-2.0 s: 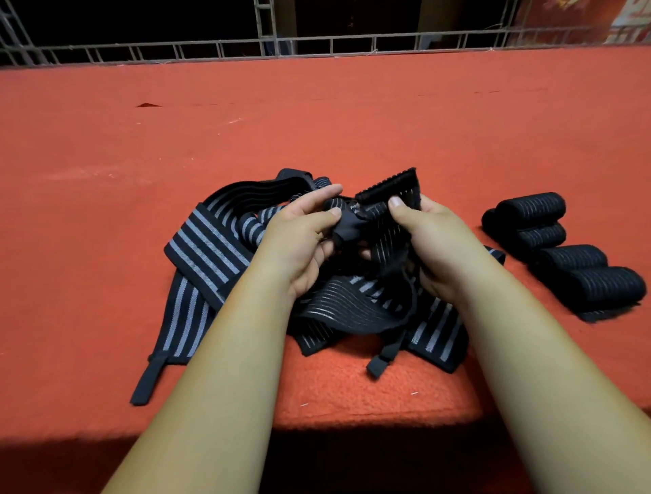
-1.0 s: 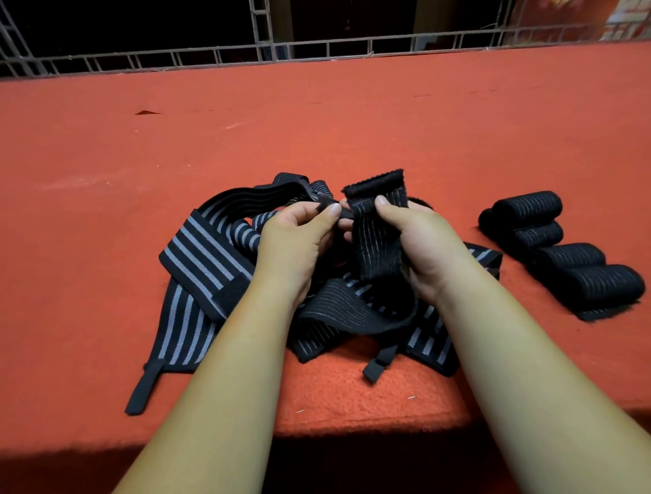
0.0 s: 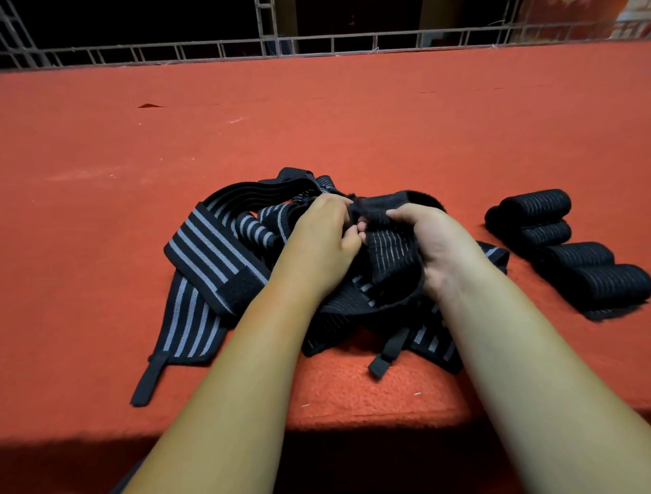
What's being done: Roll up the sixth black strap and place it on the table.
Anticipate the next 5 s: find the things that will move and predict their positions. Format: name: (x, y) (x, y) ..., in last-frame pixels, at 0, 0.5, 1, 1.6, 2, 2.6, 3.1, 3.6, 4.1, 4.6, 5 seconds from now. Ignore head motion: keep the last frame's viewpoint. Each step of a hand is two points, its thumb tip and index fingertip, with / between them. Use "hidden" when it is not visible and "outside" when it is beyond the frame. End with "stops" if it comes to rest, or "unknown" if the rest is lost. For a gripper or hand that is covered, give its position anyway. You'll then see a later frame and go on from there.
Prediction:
black strap with thin white stripes: (384, 260) (406, 256) (384, 275) (353, 279) (368, 271) (349, 281) (345, 287) (345, 292) (334, 294) (339, 294) (339, 290)
left hand: (352, 225)/(341, 230) (322, 229)/(336, 217) (306, 195)/(312, 219) (309, 216)/(327, 215) (316, 170)/(317, 226) (311, 222)/(312, 219) (294, 208)/(291, 180) (299, 226)/(303, 207) (307, 202)/(314, 191) (306, 155)/(332, 175) (318, 191)/(336, 173)
right hand: (385, 216)/(360, 223) (414, 206)/(405, 209) (421, 188)/(409, 185) (377, 195)/(359, 204) (389, 179)/(363, 191) (374, 189)/(358, 194) (360, 205)/(336, 210) (368, 213)/(354, 222) (367, 203)/(351, 201) (372, 187)/(361, 191) (373, 187)/(359, 188)

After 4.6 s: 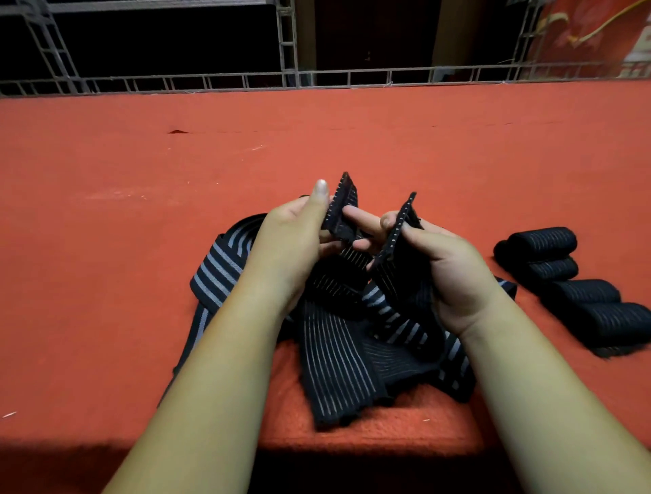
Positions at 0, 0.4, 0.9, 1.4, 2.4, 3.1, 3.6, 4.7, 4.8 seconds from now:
black strap with thin white stripes: (354, 321) (354, 317) (353, 319) (352, 321) (374, 257) (395, 172) (356, 336) (344, 332) (345, 333)
left hand: (329, 193)/(352, 211) (338, 224)/(355, 209) (349, 228)/(370, 214) (348, 235)/(369, 223) (340, 143)/(352, 113) unknown
right hand: (387, 224)/(378, 228) (388, 223)/(375, 223) (388, 223)/(377, 225) (387, 227)/(376, 226) (387, 146)/(381, 147) unknown

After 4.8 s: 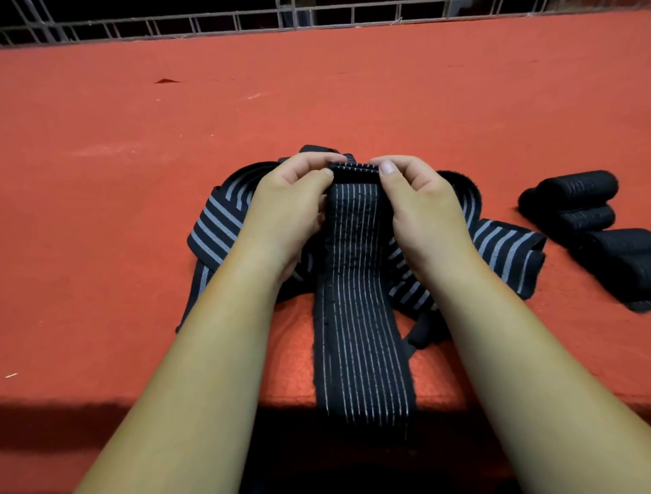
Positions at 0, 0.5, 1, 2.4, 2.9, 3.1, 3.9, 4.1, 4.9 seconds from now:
black strap with thin white stripes: (357, 288) (357, 292) (368, 293) (348, 267) (367, 267) (368, 267) (383, 277) (388, 279) (390, 279)
left hand: (328, 179)/(349, 169) (336, 184)/(333, 165) (354, 192)/(355, 178) (304, 160)/(300, 143) (326, 171)/(328, 154) (330, 171)/(331, 153) (367, 189)/(377, 158) (385, 185)/(385, 170) (379, 178)/(376, 160)
right hand: (387, 166)/(369, 168) (378, 180)/(375, 166) (390, 169)/(378, 173) (335, 266)/(307, 271) (354, 297)/(347, 301) (353, 282)/(350, 292) (418, 150)/(394, 183) (423, 154)/(407, 155) (427, 159)/(404, 193)

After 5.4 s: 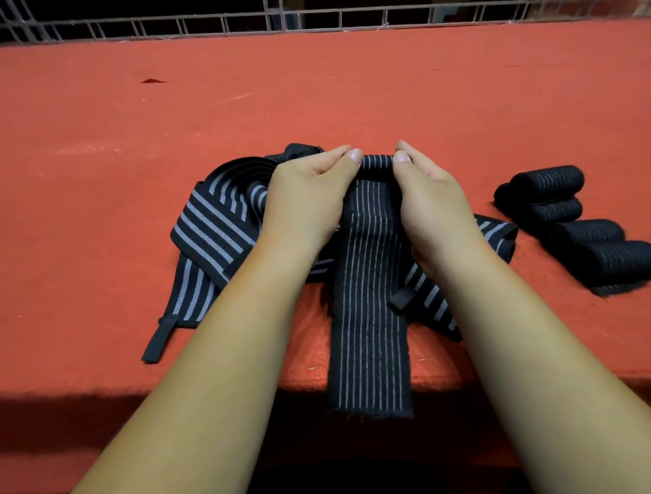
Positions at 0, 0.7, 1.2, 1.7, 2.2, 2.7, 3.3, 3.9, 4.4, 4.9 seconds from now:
black strap with thin white stripes: (370, 267) (373, 256) (374, 245) (368, 239) (367, 225) (374, 217) (363, 207) (368, 205) (367, 199) (366, 189)
left hand: (357, 154)/(355, 152) (353, 193)/(367, 163) (373, 162)/(371, 191) (357, 161)/(369, 176) (350, 186)/(354, 162) (358, 180)/(353, 163) (359, 167)/(348, 155) (349, 194)/(357, 156) (353, 169)/(352, 168) (342, 206)/(348, 166)
right hand: (397, 156)/(394, 145) (400, 149)/(367, 189) (406, 172)/(384, 151) (391, 149)/(389, 149) (393, 150)/(362, 181) (402, 157)/(371, 173) (395, 143)/(376, 164) (390, 151)/(361, 178) (387, 155)/(374, 155) (384, 159)/(365, 179)

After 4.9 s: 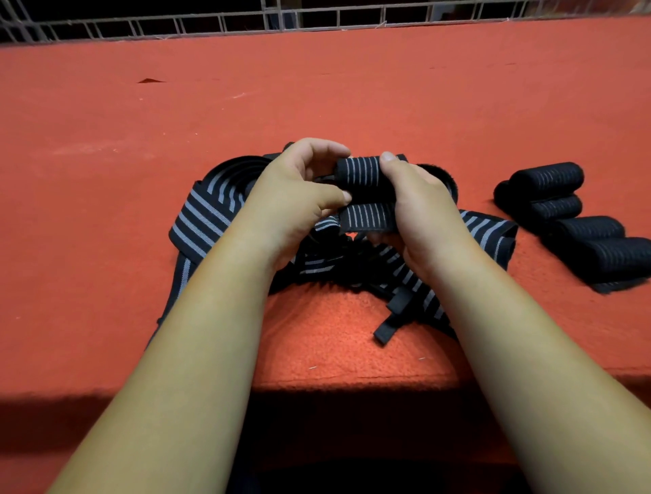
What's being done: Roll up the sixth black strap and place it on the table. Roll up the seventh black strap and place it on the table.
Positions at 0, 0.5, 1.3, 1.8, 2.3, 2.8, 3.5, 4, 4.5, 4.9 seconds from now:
black strap with thin white stripes: (365, 186) (373, 181) (478, 159) (626, 162) (596, 194) (579, 200) stops
left hand: (341, 204)/(347, 163) (355, 178)/(347, 174) (469, 184)/(446, 154) (592, 191)/(583, 171) (577, 212)/(573, 193) (569, 215)/(570, 218) (504, 194)/(526, 190) (372, 199)/(363, 167) (357, 181)/(375, 177) (284, 212)/(288, 188)
right hand: (383, 157)/(365, 177) (392, 180)/(370, 159) (500, 154)/(479, 146) outside/(647, 146) (617, 187)/(605, 185) (593, 188)/(590, 190) (563, 155)/(548, 148) (447, 171)/(432, 163) (404, 196)/(384, 196) (364, 185)/(342, 178)

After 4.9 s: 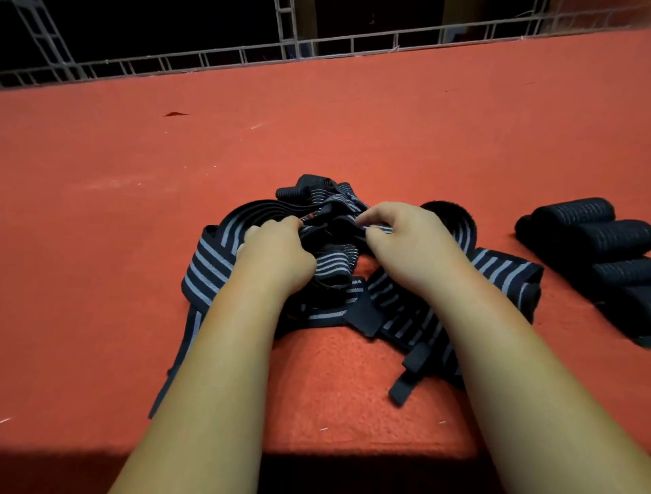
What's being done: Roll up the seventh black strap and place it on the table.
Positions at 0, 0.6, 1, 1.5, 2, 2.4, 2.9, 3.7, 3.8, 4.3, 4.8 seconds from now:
black strap with thin white stripes: hidden (311, 254) (320, 256) (323, 251) (348, 219) (348, 198) (349, 199) (385, 224) (385, 225) (357, 224) (346, 216)
black wrap with wide gray stripes: (212, 273) (192, 275) (198, 263) (199, 281) (217, 269) (214, 272) (214, 272) (218, 285) stops
left hand: (296, 255)/(301, 228) (257, 243)/(303, 212) (323, 240)/(294, 227) (266, 234)/(257, 221) (319, 248)/(331, 224) (315, 198)/(323, 217) (348, 192)/(325, 249) (319, 264)/(333, 252) (330, 261)/(326, 242) (292, 193)/(296, 219) (299, 139)/(330, 152)
right hand: (377, 230)/(354, 221) (333, 281)/(317, 264) (336, 274)/(331, 274) (353, 247)/(351, 255) (370, 204)/(371, 196) (347, 231)/(352, 187) (367, 203)/(381, 202) (419, 206)/(412, 184) (412, 209)/(407, 186) (392, 220)/(386, 202) (351, 220)/(346, 221)

